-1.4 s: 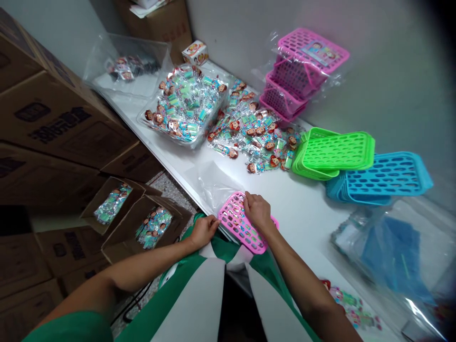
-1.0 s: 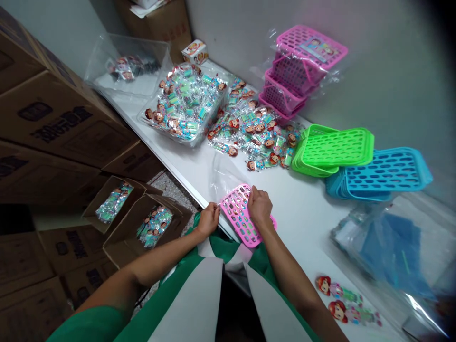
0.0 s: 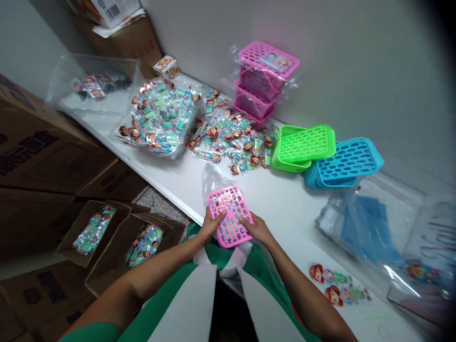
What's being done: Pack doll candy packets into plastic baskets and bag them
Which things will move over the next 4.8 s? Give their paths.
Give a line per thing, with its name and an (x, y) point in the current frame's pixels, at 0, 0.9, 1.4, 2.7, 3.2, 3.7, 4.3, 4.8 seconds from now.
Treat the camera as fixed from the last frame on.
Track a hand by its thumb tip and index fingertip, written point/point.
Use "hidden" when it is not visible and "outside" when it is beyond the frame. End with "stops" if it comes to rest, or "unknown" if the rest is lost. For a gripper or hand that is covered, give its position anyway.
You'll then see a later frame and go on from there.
pink lidded basket of candy: (229, 216) (224, 212) (222, 212) (224, 218) (225, 220) (221, 224) (215, 222) (223, 217)
clear plastic bag: (219, 188) (220, 186) (220, 186) (208, 181) (216, 186) (224, 199) (219, 205) (225, 200)
left hand: (225, 211)/(220, 204) (215, 207)/(209, 197) (210, 200)/(216, 205) unknown
right hand: (242, 218)/(240, 214) (236, 210)/(235, 200) (235, 210)/(235, 200) (238, 181)/(233, 185) (235, 183)/(235, 185) (235, 206)/(235, 206) (237, 219)/(237, 203) (238, 224)/(239, 205)

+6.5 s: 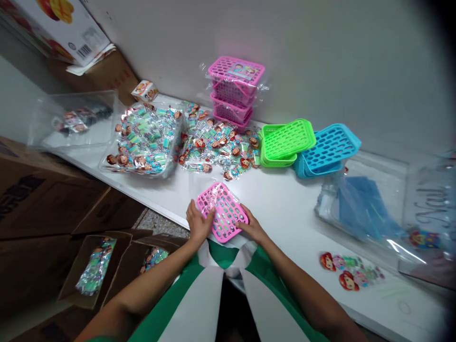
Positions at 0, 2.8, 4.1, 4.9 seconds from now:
pink lidded basket of candy: (222, 212) (218, 204) (217, 194) (222, 194)
clear plastic bag: (220, 209) (216, 201) (217, 194) (223, 194)
stack of bluish plastic bags: (363, 207) (363, 207) (363, 207) (376, 197)
right hand: (237, 224)/(241, 204) (240, 203)/(238, 197) (288, 222)/(284, 218) (339, 199)/(367, 193)

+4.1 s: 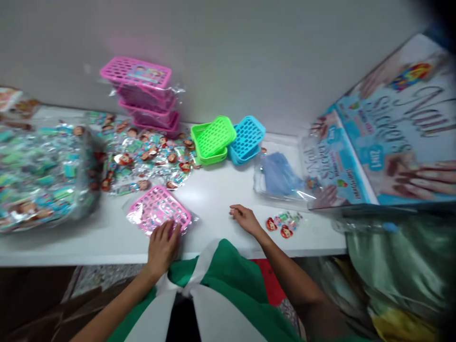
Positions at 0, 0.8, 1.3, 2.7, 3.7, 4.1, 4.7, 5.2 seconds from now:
cartoon label card: hidden hidden hidden (214, 228) (185, 243) (172, 223) (164, 218) (162, 218)
left hand: (178, 239)/(182, 225) (183, 236)/(187, 223) (183, 235)/(188, 220) (175, 233)/(176, 230) (177, 241)/(177, 239) (176, 239)/(174, 240) (176, 241)/(175, 239) (167, 243)/(174, 231)
right hand: (233, 212)/(230, 209) (265, 177)/(280, 167) (286, 172)/(289, 170) (232, 228)/(224, 226) (194, 251)/(187, 247) (180, 241)/(176, 237) (180, 244)/(175, 234) (190, 227)/(191, 215)

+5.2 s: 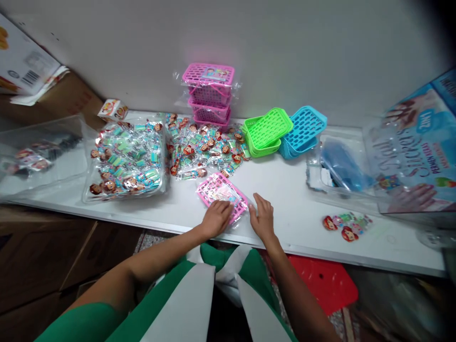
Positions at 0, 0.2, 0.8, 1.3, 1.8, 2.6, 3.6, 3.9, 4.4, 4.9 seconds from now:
pink lidded basket of candy: (223, 198) (221, 198) (221, 197) (222, 196) (222, 196) (223, 198) (221, 201) (221, 191) (205, 38) (207, 51)
clear plastic bag: (224, 199) (223, 200) (221, 197) (223, 199) (222, 197) (223, 199) (221, 202) (221, 191) (204, 38) (208, 54)
cartoon label card: (227, 197) (226, 198) (221, 196) (227, 198) (227, 197) (226, 196) (224, 199) (224, 188) (215, 29) (212, 46)
left hand: (232, 218)/(236, 209) (221, 212)/(225, 203) (216, 213)/(216, 200) (219, 209)/(223, 197) (222, 214)/(228, 201) (224, 215)/(230, 203) (204, 180)/(208, 186) (198, 167)/(204, 178) (163, 9)/(176, 30) (170, 25)/(172, 46)
right hand: (251, 207)/(252, 197) (248, 205)/(246, 200) (226, 210)/(225, 198) (248, 226)/(244, 221) (236, 221)/(234, 208) (241, 216)/(240, 206) (239, 203)/(237, 202) (240, 192)/(238, 192) (237, 19)/(232, 33) (235, 28)/(229, 54)

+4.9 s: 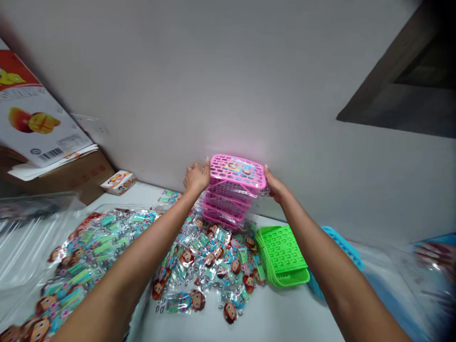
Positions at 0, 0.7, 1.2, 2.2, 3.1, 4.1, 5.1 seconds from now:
green perforated lids: (285, 249) (285, 249) (289, 247) outside outside (304, 287) (306, 295)
green plastic basket: (282, 263) (282, 263) (280, 259) outside outside outside outside
nested green plastic baskets: (284, 278) (284, 278) (278, 272) outside outside outside outside
left hand: (209, 160)/(204, 165) (182, 256)/(179, 250) (200, 338)/(193, 331) outside/(248, 339) outside (310, 264)/(289, 249) outside
right hand: (265, 166)/(255, 177) (333, 273)/(331, 274) (295, 270)/(295, 274) outside outside outside outside

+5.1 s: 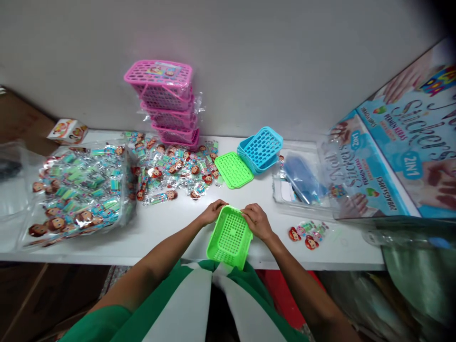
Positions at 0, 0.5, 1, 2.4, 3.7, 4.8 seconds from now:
green plastic basket: (230, 237) (232, 235) (232, 233) (232, 236) (230, 234) (200, 206)
nested green plastic baskets: (230, 246) (232, 244) (232, 243) (235, 246) (240, 247) (259, 241)
left hand: (228, 206)/(228, 206) (231, 207)/(231, 200) (229, 201)/(230, 200) (231, 204)/(231, 206) (234, 205)/(236, 210) (239, 234)/(234, 226)
right hand: (244, 214)/(239, 212) (244, 208)/(239, 202) (245, 209)/(240, 201) (241, 217)/(238, 209) (242, 214)/(242, 216) (222, 201)/(223, 200)

